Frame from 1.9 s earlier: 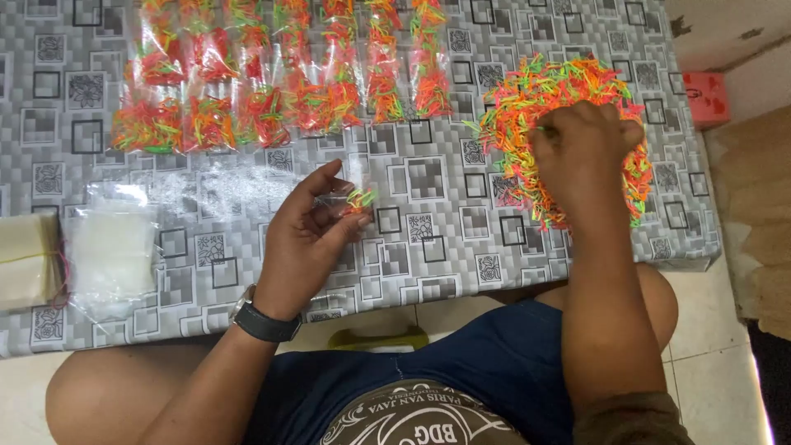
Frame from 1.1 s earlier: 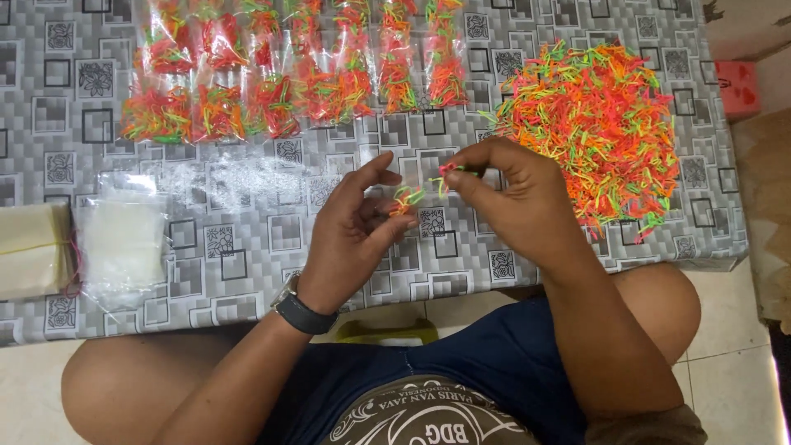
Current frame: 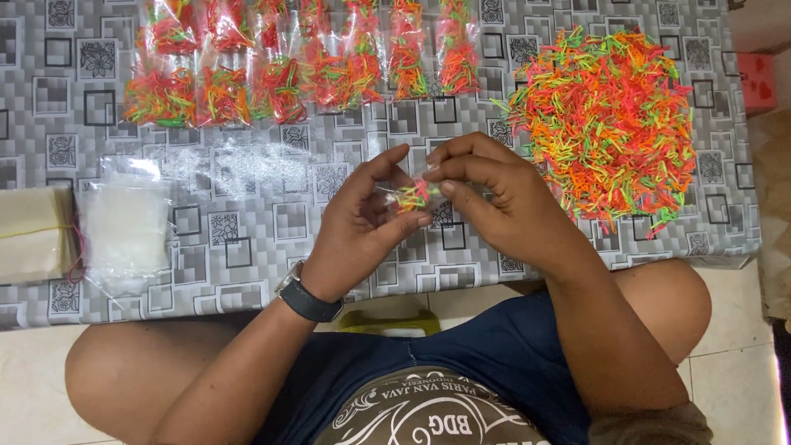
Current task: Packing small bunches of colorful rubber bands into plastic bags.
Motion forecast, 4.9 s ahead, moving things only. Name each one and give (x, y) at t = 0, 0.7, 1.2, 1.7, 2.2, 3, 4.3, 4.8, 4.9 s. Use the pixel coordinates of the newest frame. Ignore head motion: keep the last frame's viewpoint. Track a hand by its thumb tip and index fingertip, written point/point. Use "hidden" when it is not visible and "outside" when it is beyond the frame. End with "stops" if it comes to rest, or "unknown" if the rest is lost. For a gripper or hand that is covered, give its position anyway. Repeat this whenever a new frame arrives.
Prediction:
small clear plastic bag of rubber bands: (413, 197) (397, 181) (397, 186) (420, 204) (418, 202) (404, 194) stops
pinch of colorful rubber bands: hidden hidden (583, 120) (461, 165) (444, 178) hidden hidden hidden hidden
pinch of colorful rubber bands: hidden hidden hidden hidden hidden hidden (642, 111) (611, 96) (621, 92)
left hand: (425, 218)/(406, 149) (403, 186)/(404, 186) (413, 212)/(409, 181) (426, 222)/(435, 189) (428, 223)/(432, 184) (420, 220)/(414, 171) stops
right hand: (445, 186)/(424, 176) (526, 143)/(520, 134) (579, 124)/(582, 109) (464, 164)/(476, 143) (455, 178)/(453, 162) (535, 144)/(554, 113) (649, 109)/(648, 95) (613, 104)/(618, 91) (622, 96)/(626, 87)

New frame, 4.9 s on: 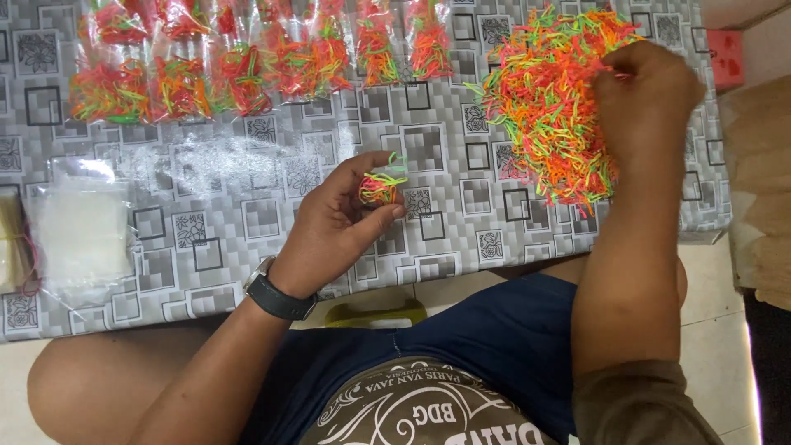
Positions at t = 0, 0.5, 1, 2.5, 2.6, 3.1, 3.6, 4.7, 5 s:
small clear plastic bag of rubber bands: (382, 185) (383, 185) (394, 191) (398, 192) (396, 192) (344, 153) (357, 170) (368, 190) (373, 184)
pinch of colorful rubber bands: (598, 69) (628, 69) (457, 133) hidden hidden hidden hidden hidden hidden
left hand: (398, 210)/(390, 160) (400, 209)/(392, 159) (407, 213)/(409, 163) (408, 215)/(410, 160) (406, 214)/(407, 158) (360, 171)/(352, 127) (361, 185)/(365, 176) (378, 202)/(375, 187) (384, 202)/(377, 180)
right hand: (599, 74)/(602, 64) (633, 68)/(633, 61) (455, 129)/(465, 123) (428, 152)/(425, 145) (428, 151)/(418, 147) (362, 258)/(351, 195) (483, 186)/(475, 152) (627, 103)/(623, 87) (582, 125)/(582, 112)

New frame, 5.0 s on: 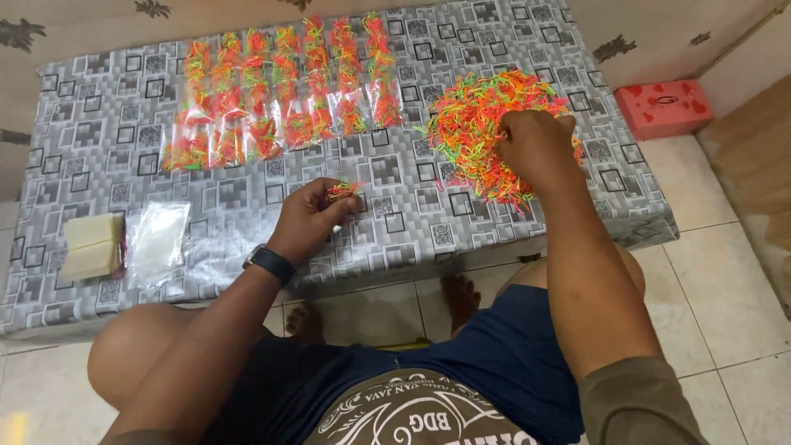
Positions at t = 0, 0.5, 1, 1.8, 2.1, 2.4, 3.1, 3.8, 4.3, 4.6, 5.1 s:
small clear plastic bag of rubber bands: (345, 190) (364, 189) (360, 187) (360, 193) (359, 192) (356, 184) (336, 171) (354, 182) (363, 190) (362, 189) (311, 156)
pinch of colorful rubber bands: hidden hidden (461, 131) (360, 161) (351, 157) hidden hidden hidden hidden hidden hidden
pinch of colorful rubber bands: hidden hidden hidden hidden hidden hidden hidden (423, 138) (359, 163) (360, 166) hidden
left hand: (353, 202)/(349, 189) (376, 206)/(369, 182) (370, 203)/(365, 176) (370, 207)/(368, 175) (368, 205)/(366, 174) (364, 199)/(365, 170) (345, 180)/(345, 166) (362, 194)/(362, 186) (368, 203)/(369, 186) (367, 202)/(369, 191) (321, 166)/(314, 153)
right hand: (501, 143)/(502, 135) (491, 133)/(485, 124) (454, 131)/(450, 124) (364, 159)/(358, 153) (362, 156)/(353, 150) (362, 151)/(351, 139) (425, 177)/(427, 156) (431, 136)/(425, 131) (365, 166)/(364, 154) (365, 165)/(362, 158) (359, 188)/(356, 169)

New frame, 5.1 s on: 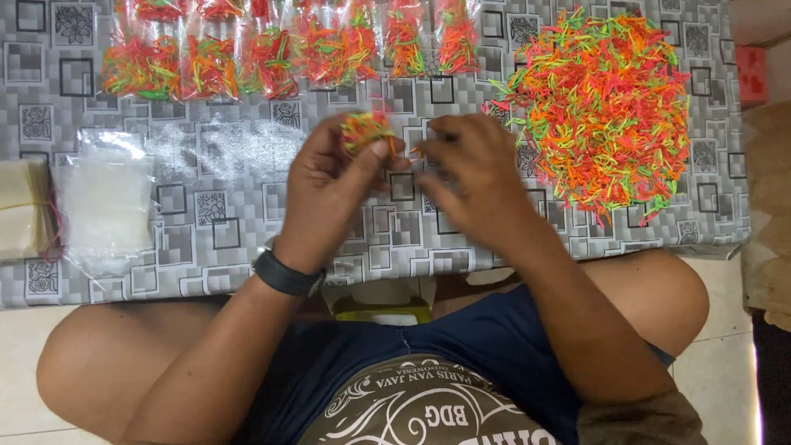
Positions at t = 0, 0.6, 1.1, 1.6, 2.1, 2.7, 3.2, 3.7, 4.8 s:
small clear plastic bag of rubber bands: (367, 131) (370, 151) (422, 186) (426, 183) (405, 165) (427, 186) (435, 192) (398, 173) outside
pinch of colorful rubber bands: hidden hidden (471, 141) (442, 160) hidden hidden hidden hidden hidden
pinch of colorful rubber bands: hidden hidden hidden hidden (493, 112) (462, 135) (441, 171) hidden hidden
left hand: (382, 151)/(370, 125) (381, 174)/(379, 148) (428, 209)/(433, 173) (436, 207)/(438, 169) (402, 179)/(406, 175) (429, 202)/(433, 191) (434, 211)/(440, 196) (412, 196)/(404, 170) outside
right hand: (420, 178)/(420, 150) (534, 115)/(533, 113) (476, 144)/(484, 138) (481, 138)/(472, 127) (501, 116)/(498, 109) (477, 142)/(481, 137) (469, 161)/(448, 149) (458, 152)/(454, 125) (491, 131)/(484, 117)

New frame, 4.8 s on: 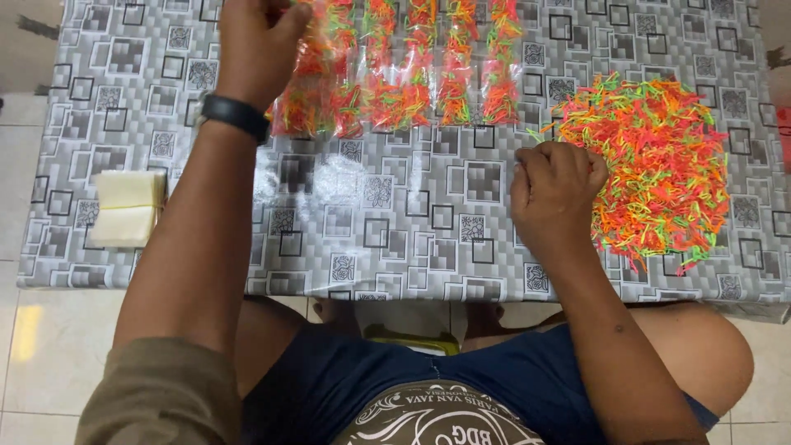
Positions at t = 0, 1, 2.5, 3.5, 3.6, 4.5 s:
left hand: (306, 7)/(288, 22) (326, 24)/(322, 1) (242, 198)/(234, 168) (169, 169)/(174, 171) (191, 158)/(194, 158) (367, 208)/(371, 184)
right hand: (524, 169)/(519, 156) (523, 167)/(518, 154) (534, 172)/(562, 157) (606, 178)/(636, 150) (618, 171)/(631, 152) (658, 202)/(669, 174)

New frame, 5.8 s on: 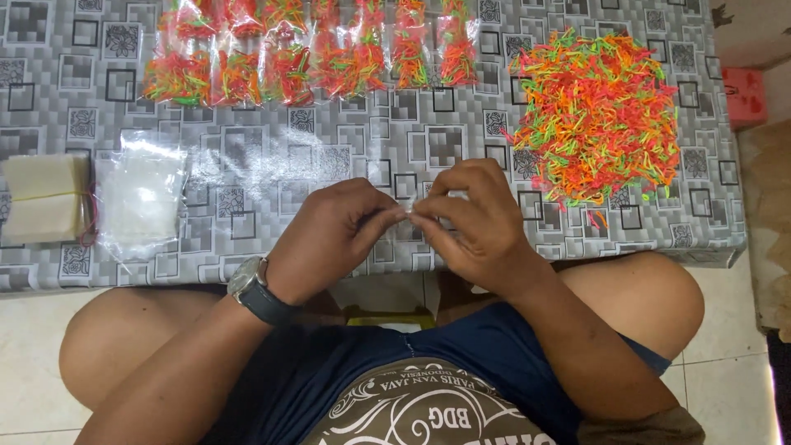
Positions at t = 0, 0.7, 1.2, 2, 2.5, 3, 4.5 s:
empty small clear plastic bag: (407, 215) (416, 207) (422, 204) (355, 163) (369, 172) (422, 191) (414, 175)
left hand: (399, 208)/(400, 212) (415, 239)/(424, 168) (415, 227)/(425, 164) (360, 173)/(340, 127) (381, 181)/(367, 133) (399, 199)/(412, 168) (395, 198)/(401, 161)
right hand: (415, 213)/(414, 209) (440, 218)/(419, 211) (434, 220)/(413, 194) (571, 122)/(578, 111) (569, 141)/(590, 128) (589, 137)/(586, 132) (592, 186)/(590, 178)

